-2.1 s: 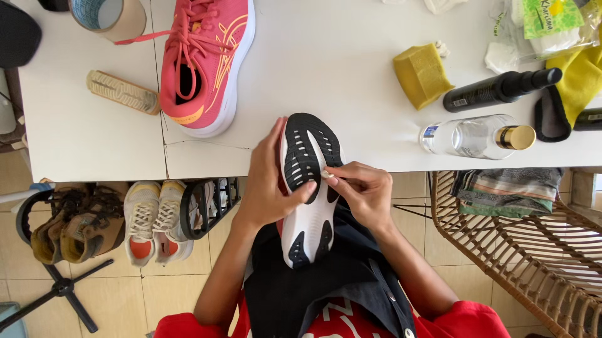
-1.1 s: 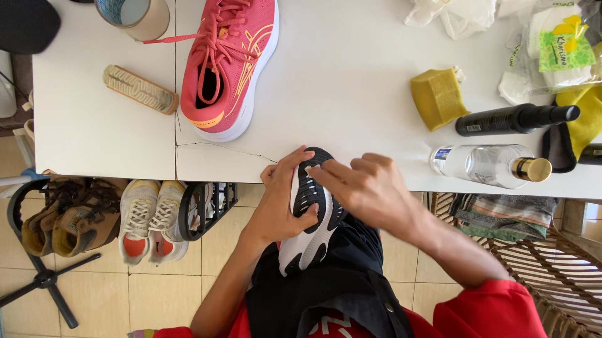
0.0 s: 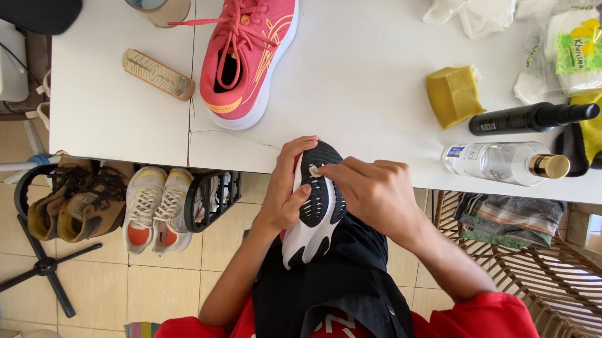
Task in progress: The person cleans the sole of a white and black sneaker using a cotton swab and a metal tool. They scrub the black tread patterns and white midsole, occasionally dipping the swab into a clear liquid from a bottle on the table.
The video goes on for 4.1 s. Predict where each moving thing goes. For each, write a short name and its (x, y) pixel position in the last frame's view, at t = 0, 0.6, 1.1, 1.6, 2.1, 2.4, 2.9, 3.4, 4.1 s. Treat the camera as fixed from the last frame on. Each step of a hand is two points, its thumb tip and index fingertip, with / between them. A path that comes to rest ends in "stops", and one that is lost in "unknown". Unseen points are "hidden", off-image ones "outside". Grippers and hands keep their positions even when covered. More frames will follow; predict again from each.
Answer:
pink sneaker with white and black sole: (313, 204) (311, 206) (313, 206) (325, 207) (312, 216) (312, 219) (313, 220) (313, 219) (311, 227)
cotton swab on a thin metal tool: (314, 171) (323, 172) (315, 175) (360, 164) (320, 179) (319, 190) (327, 188) (320, 194) (328, 188)
left hand: (310, 186)/(316, 144) (301, 183)/(309, 146) (303, 176)/(313, 142) (331, 206)/(325, 153) (321, 211)/(308, 164) (323, 212)/(311, 167) (321, 208)/(311, 166) (322, 208)/(312, 165) (300, 187)/(295, 151)
right hand: (331, 170)/(328, 175) (348, 169)/(334, 176) (337, 185)/(321, 178) (363, 166)/(361, 164) (331, 178)/(327, 180) (341, 186)/(329, 194) (343, 189)/(334, 190) (347, 198)/(328, 199) (331, 190)/(330, 183)

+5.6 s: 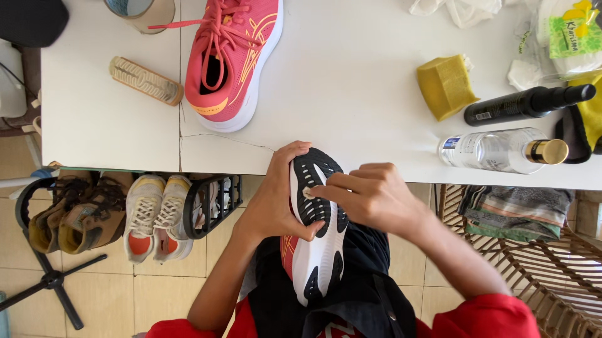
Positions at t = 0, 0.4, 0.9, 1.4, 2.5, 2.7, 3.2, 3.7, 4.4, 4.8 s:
cotton swab on a thin metal tool: (309, 192) (317, 191) (310, 196) (312, 203) (331, 190) (319, 198) (312, 210) (315, 209) (322, 206) (334, 203)
right hand: (332, 185)/(318, 194) (345, 182)/(329, 192) (340, 194)/(319, 197) (331, 199)/(323, 206) (340, 192)/(334, 193) (340, 192)/(328, 200) (336, 203)/(321, 211) (338, 211)/(325, 217) (339, 202)/(332, 210) (361, 207)/(343, 211)

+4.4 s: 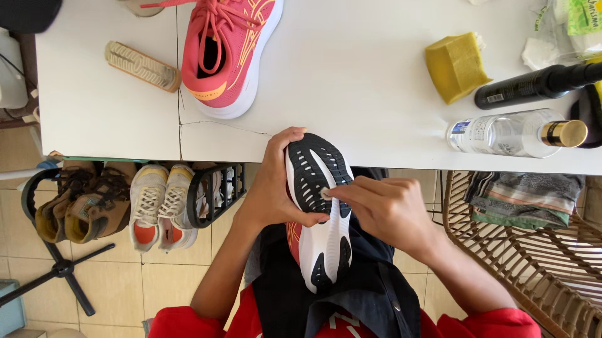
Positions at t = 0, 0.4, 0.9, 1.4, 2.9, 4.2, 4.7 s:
cotton swab on a thin metal tool: (325, 193) (337, 190) (313, 204) (332, 200) (330, 204) (335, 216) (338, 190)
left hand: (328, 221)/(300, 139) (329, 219)/(301, 139) (329, 224)/(300, 138) (330, 231)/(301, 139) (336, 226)/(304, 137) (332, 233)/(305, 139) (339, 232)/(307, 143)
right hand: (342, 189)/(335, 197) (365, 194)/(346, 198) (338, 198)/(322, 206) (351, 200)/(338, 203) (355, 207)/(339, 209) (358, 220)/(346, 222) (350, 190)/(344, 183)

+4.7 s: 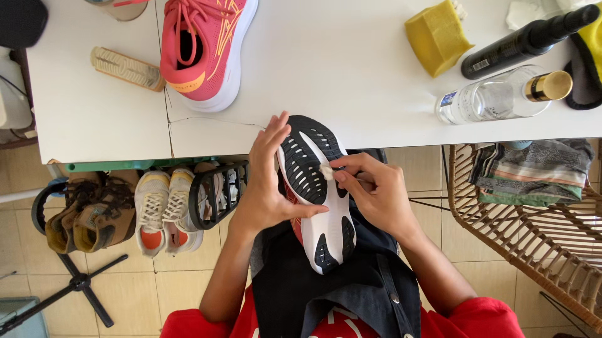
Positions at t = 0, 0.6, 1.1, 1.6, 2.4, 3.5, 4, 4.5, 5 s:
pink sneaker with white and black sole: (318, 193) (315, 194) (314, 193) (314, 193) (314, 193) (314, 193) (316, 191) (304, 180) (330, 181)
cotton swab on a thin metal tool: (326, 172) (317, 163) (325, 184) (322, 188) (318, 186) (327, 193) (360, 188) (388, 227) (382, 199)
left hand: (331, 215)/(290, 127) (331, 218)/(289, 135) (329, 198)/(324, 176) (319, 187)/(314, 177) (311, 194)/(312, 182) (327, 200)/(327, 202) (340, 222)/(352, 198) (307, 207)/(315, 155) (332, 216)/(305, 161)
right hand: (338, 172)/(331, 165) (328, 161)/(321, 159) (333, 184)/(328, 177) (331, 185)/(324, 185) (334, 183)/(325, 190) (338, 198)/(328, 203) (365, 190)/(366, 190) (381, 225)/(384, 223) (376, 199)/(382, 196)

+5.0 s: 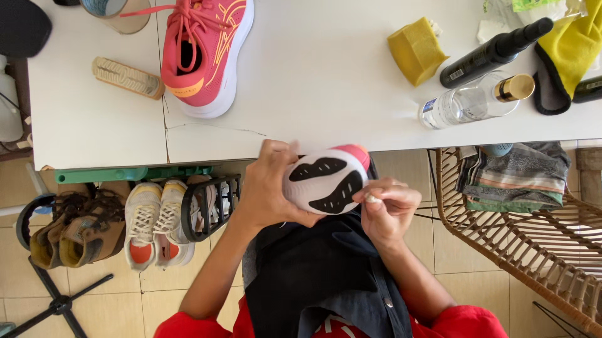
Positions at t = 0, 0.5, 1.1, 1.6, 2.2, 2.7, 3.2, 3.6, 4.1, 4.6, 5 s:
pink sneaker with white and black sole: (323, 182) (326, 219) (295, 207) (302, 194) (305, 197) (302, 199) (307, 200) (304, 200) (306, 203) (308, 199) (306, 194)
cotton swab on a thin metal tool: (373, 198) (353, 148) (321, 172) (321, 171) (326, 165) (337, 156) (333, 163) (321, 154) (336, 144) (325, 138) (319, 143)
left hand: (324, 216)/(298, 162) (316, 213)/(288, 143) (284, 204)/(298, 134) (298, 187)/(298, 130) (302, 193)/(304, 127) (297, 196)/(300, 131) (308, 200)/(308, 134) (301, 200)/(305, 133) (300, 201)/(306, 135) (303, 200)/(311, 135) (306, 194)/(310, 131)
right hand: (367, 198)/(372, 196) (354, 153)/(351, 141) (331, 174)/(317, 168) (350, 176)/(323, 171) (347, 167)/(328, 164) (357, 156)/(339, 152) (354, 167)/(339, 163) (338, 152)/(326, 156) (361, 142)/(345, 144) (344, 134)/(333, 143) (348, 146)/(326, 147)

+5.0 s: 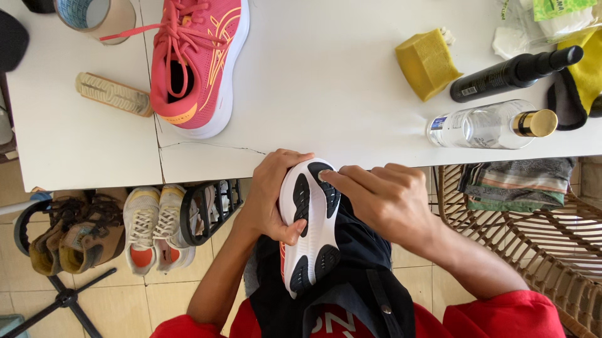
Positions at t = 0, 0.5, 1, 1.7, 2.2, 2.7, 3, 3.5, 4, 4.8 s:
pink sneaker with white and black sole: (309, 226) (314, 230) (312, 230) (315, 233) (318, 231) (317, 231) (317, 230) (317, 231) (316, 233) (316, 237)
cotton swab on a thin metal tool: (323, 176) (349, 172) (334, 185) (325, 196) (321, 199) (335, 193) (323, 205) (323, 219) (316, 224) (318, 236)
left hand: (309, 228)/(313, 158) (310, 223)/(316, 162) (310, 230)/(316, 162) (318, 229)/(318, 164) (325, 223)/(320, 162) (319, 227)/(313, 168) (311, 223)/(315, 167) (311, 208)/(317, 164) (312, 206)/(315, 168) (311, 213)/(309, 175)
right hand: (354, 181)/(331, 180) (368, 176)/(354, 166) (352, 184)/(341, 183) (341, 192)/(332, 196) (333, 201)/(327, 203) (353, 197)/(342, 197) (341, 203)/(331, 206) (339, 218)/(331, 219) (338, 224)/(321, 225) (337, 235)/(327, 240)

